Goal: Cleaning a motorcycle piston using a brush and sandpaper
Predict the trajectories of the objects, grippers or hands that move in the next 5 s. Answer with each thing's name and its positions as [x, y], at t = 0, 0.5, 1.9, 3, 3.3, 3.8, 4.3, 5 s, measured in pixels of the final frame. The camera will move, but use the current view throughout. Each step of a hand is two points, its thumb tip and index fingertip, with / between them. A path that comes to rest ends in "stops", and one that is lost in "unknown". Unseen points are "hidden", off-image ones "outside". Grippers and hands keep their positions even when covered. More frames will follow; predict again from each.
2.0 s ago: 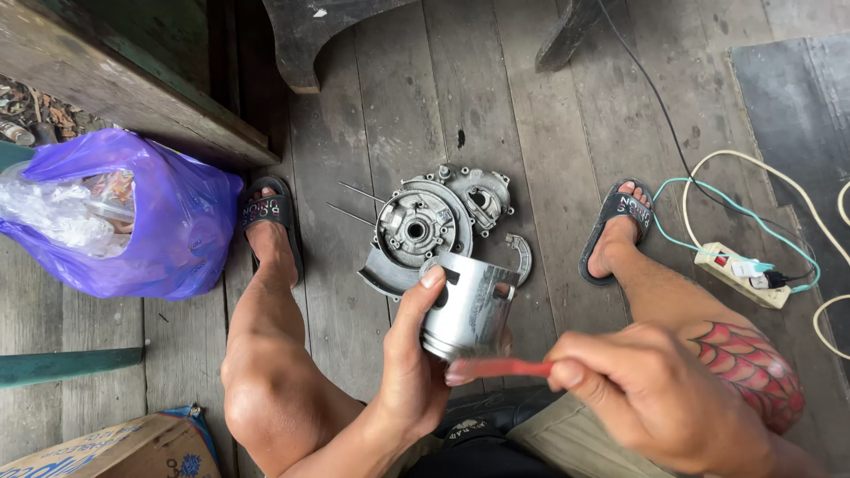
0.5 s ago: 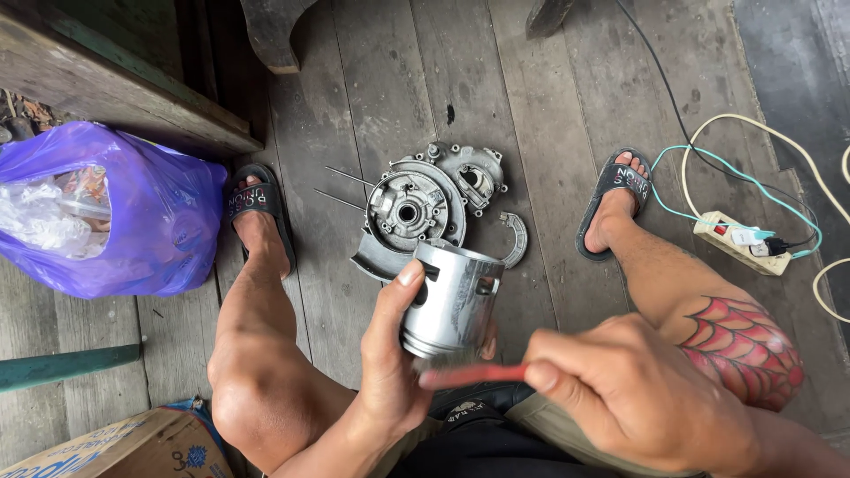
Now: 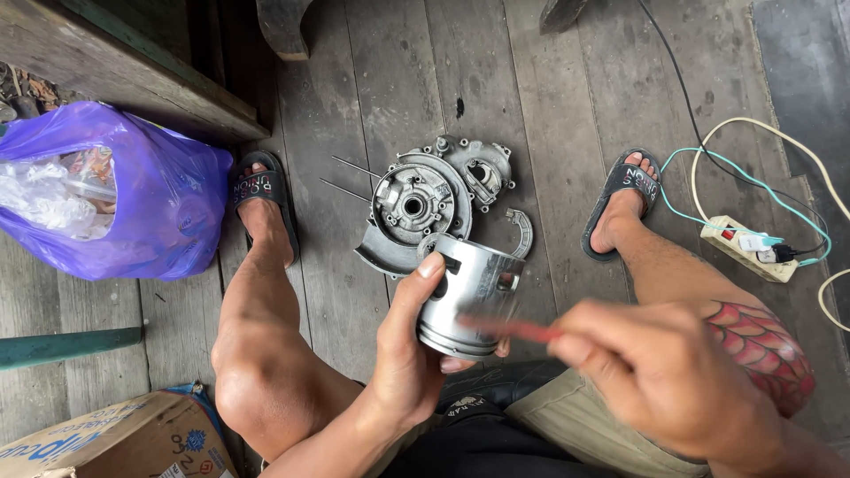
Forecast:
silver metal piston: [469, 297] [480, 299] [499, 313] [476, 300] [453, 291] [464, 287] [476, 292] [466, 288]
red-handled wire brush: [542, 333] [585, 311] [582, 342] [680, 294] [680, 311] [644, 325] [620, 328] [611, 328]
left hand: [429, 262]/[500, 277] [443, 262]/[510, 292] [470, 293]/[502, 320] [442, 292]/[490, 282] [417, 296]/[489, 247] [403, 242]/[505, 246] [448, 293]/[504, 258] [465, 326]/[447, 262]
right hand: [563, 351]/[568, 357] [617, 316]/[598, 305] [600, 355]/[592, 325] [688, 319]/[691, 271] [690, 337]/[695, 289] [654, 350]/[655, 300] [631, 348]/[629, 302] [615, 351]/[608, 307]

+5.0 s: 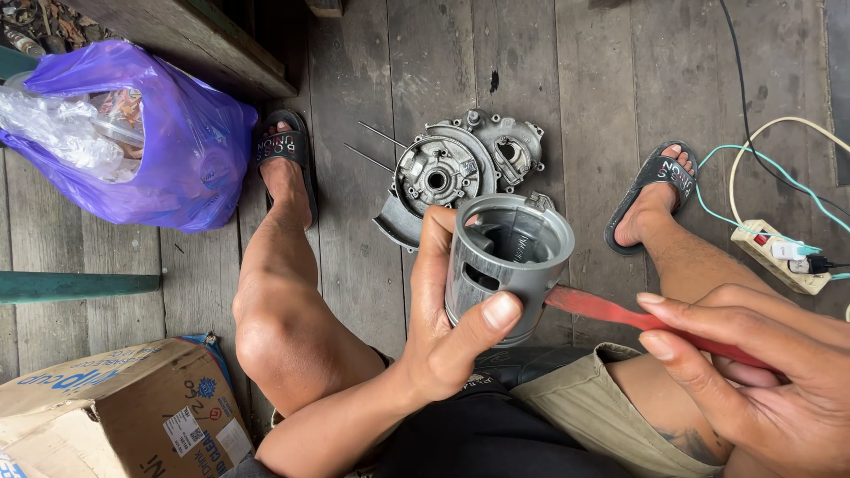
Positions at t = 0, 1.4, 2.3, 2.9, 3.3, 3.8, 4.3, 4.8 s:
silver metal piston: [509, 267] [511, 266] [492, 279] [482, 264] [535, 277] [508, 252] [517, 272] [510, 265]
red-handled wire brush: [651, 324] [674, 316] [648, 276] [668, 313] [607, 339] [603, 336] [647, 281] [689, 250]
left hand: [507, 306]/[488, 238] [492, 265]/[514, 222] [502, 336]/[454, 265] [427, 212]/[525, 194] [499, 256]/[560, 225] [467, 217]/[543, 244] [466, 223]/[561, 262] [464, 218]/[564, 234]
right hand: [652, 348]/[650, 302] [674, 330]/[705, 291] [657, 298]/[668, 284] [667, 333]/[684, 295] [623, 349]/[629, 323] [624, 335]/[628, 318] [648, 297]/[661, 281] [682, 280]/[700, 250]

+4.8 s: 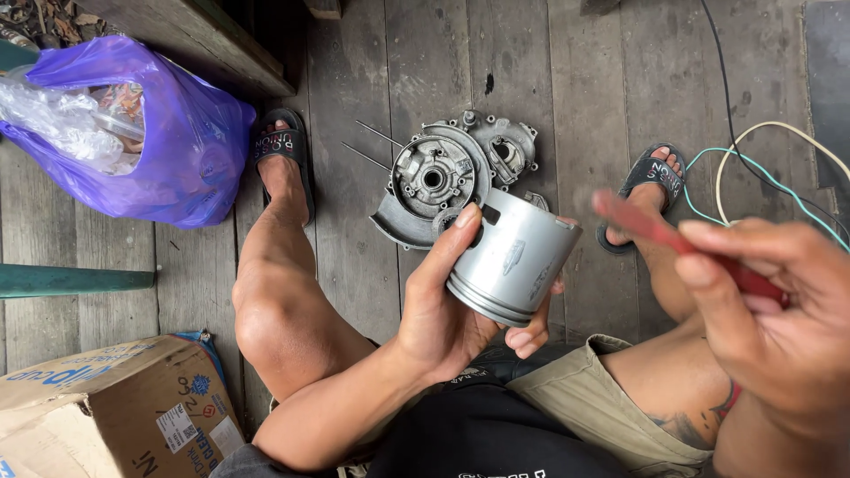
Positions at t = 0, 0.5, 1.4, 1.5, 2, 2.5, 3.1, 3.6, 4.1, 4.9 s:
silver metal piston: [513, 258] [513, 257] [519, 247] [527, 248] [528, 248] [525, 236] [511, 247] [523, 240] [509, 253] [513, 238]
red-handled wire brush: [685, 246] [610, 318] [626, 313] [623, 317] [634, 323] [645, 308] [629, 317] [650, 311] [644, 313] [601, 311]
left hand: [470, 211]/[566, 228] [464, 215]/[563, 220] [466, 243]/[507, 184] [476, 251]/[511, 189] [506, 268]/[540, 221] [470, 245]/[503, 185] [518, 279]/[530, 209] [501, 267]/[504, 179] [484, 255]/[526, 207] [508, 257]/[492, 186]
right hand: [678, 275]/[696, 245] [613, 334]/[624, 302] [632, 332]/[638, 301] [629, 336]/[635, 305] [644, 345]/[650, 309] [654, 331]/[667, 295] [643, 338]/[645, 307] [656, 336]/[669, 302] [655, 336]/[662, 302] [612, 330]/[612, 305]

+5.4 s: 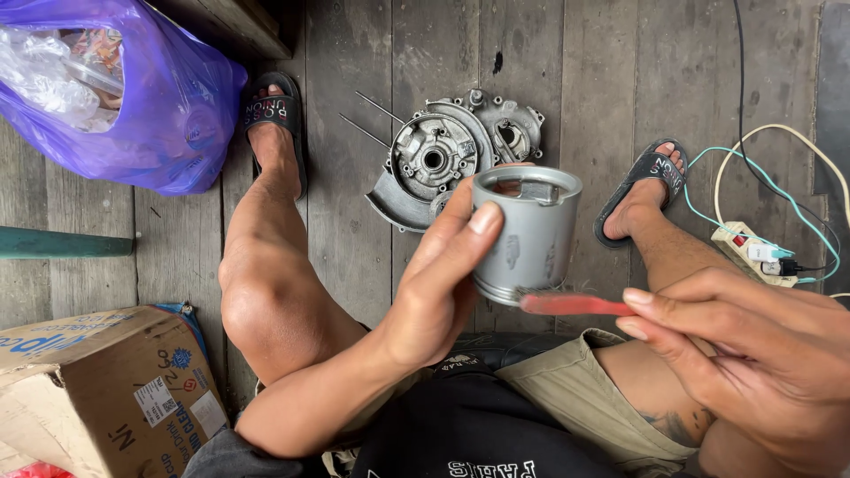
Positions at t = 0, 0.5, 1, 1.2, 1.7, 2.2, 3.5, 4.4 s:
silver metal piston: [523, 235] [491, 208] [520, 232] [525, 246] [515, 237] [511, 229] [510, 252] [524, 276]
red-handled wire brush: [614, 308] [696, 255] [711, 277] [637, 300] [620, 293] [568, 320] [629, 297] [588, 341]
left hand: [490, 217]/[534, 178] [425, 189]/[505, 147] [491, 210]/[528, 175] [467, 195]/[532, 198] [467, 184]/[528, 188] [462, 182]/[526, 184] [503, 220]/[534, 184] [502, 211]/[583, 205]
right hand: [626, 323]/[635, 295] [681, 276]/[697, 239] [711, 305]/[733, 263] [651, 316]/[660, 293] [635, 308]/[635, 287] [595, 325]/[595, 303] [655, 312]/[651, 290] [629, 347]/[630, 315]

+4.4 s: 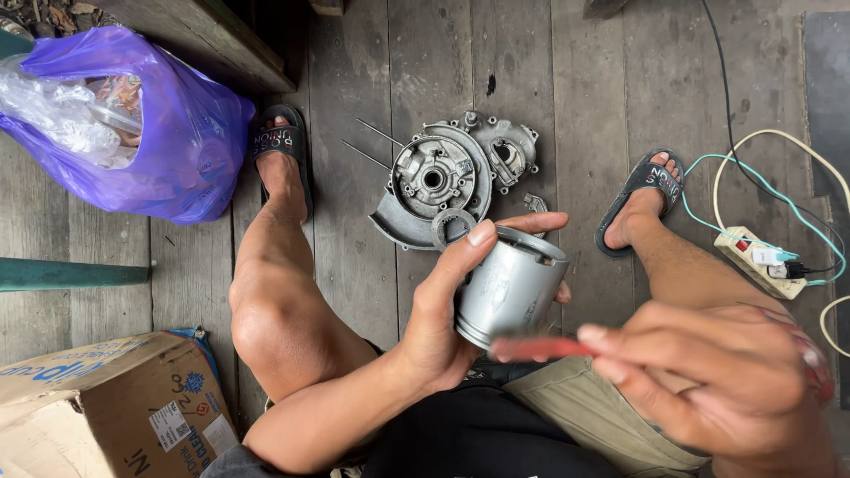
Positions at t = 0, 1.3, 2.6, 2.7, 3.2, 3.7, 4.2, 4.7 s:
red-handled wire brush: [576, 348] [606, 327] [565, 356] [609, 318] [573, 353] [574, 352] [600, 328] [621, 309]
right hand: [616, 353]/[614, 322] [625, 345]/[617, 318] [603, 356]/[590, 329] [622, 340]/[615, 314] [606, 360]/[592, 330] [606, 347]/[595, 324] [625, 343]/[611, 312] [632, 333]/[628, 301]

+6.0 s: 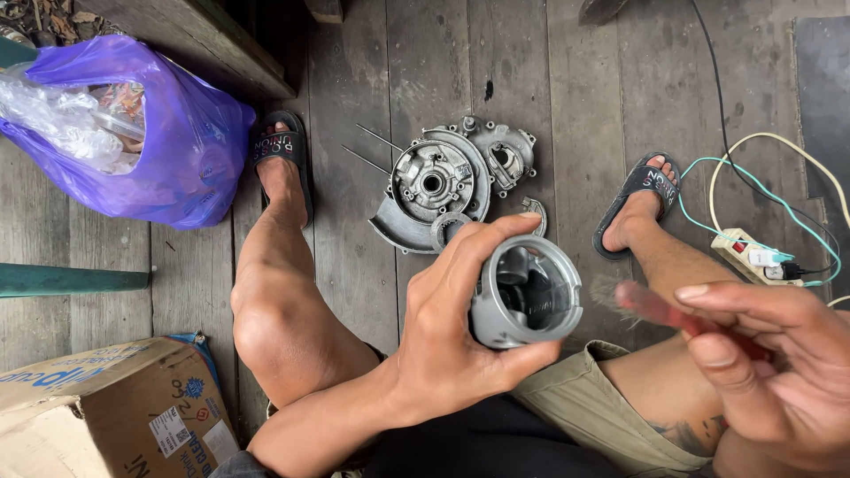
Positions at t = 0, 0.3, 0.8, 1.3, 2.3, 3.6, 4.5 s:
silver metal piston: [526, 295] [535, 321] [526, 330] [502, 341] [530, 317] [530, 311] [514, 284]
red-handled wire brush: [688, 323] [659, 326] [639, 324] [633, 295] [609, 306] [634, 311] [650, 311]
left hand: [559, 325]/[530, 220] [550, 323]/[532, 246] [532, 295]/[527, 256] [501, 302]/[491, 267] [536, 299]/[541, 235] [538, 259]/[560, 238] [543, 312]/[536, 217]
right hand: [699, 340]/[711, 288] [668, 338]/[682, 302] [646, 341]/[644, 311] [647, 314]/[645, 284] [635, 324]/[639, 291] [649, 333]/[643, 303] [652, 328]/[657, 302]

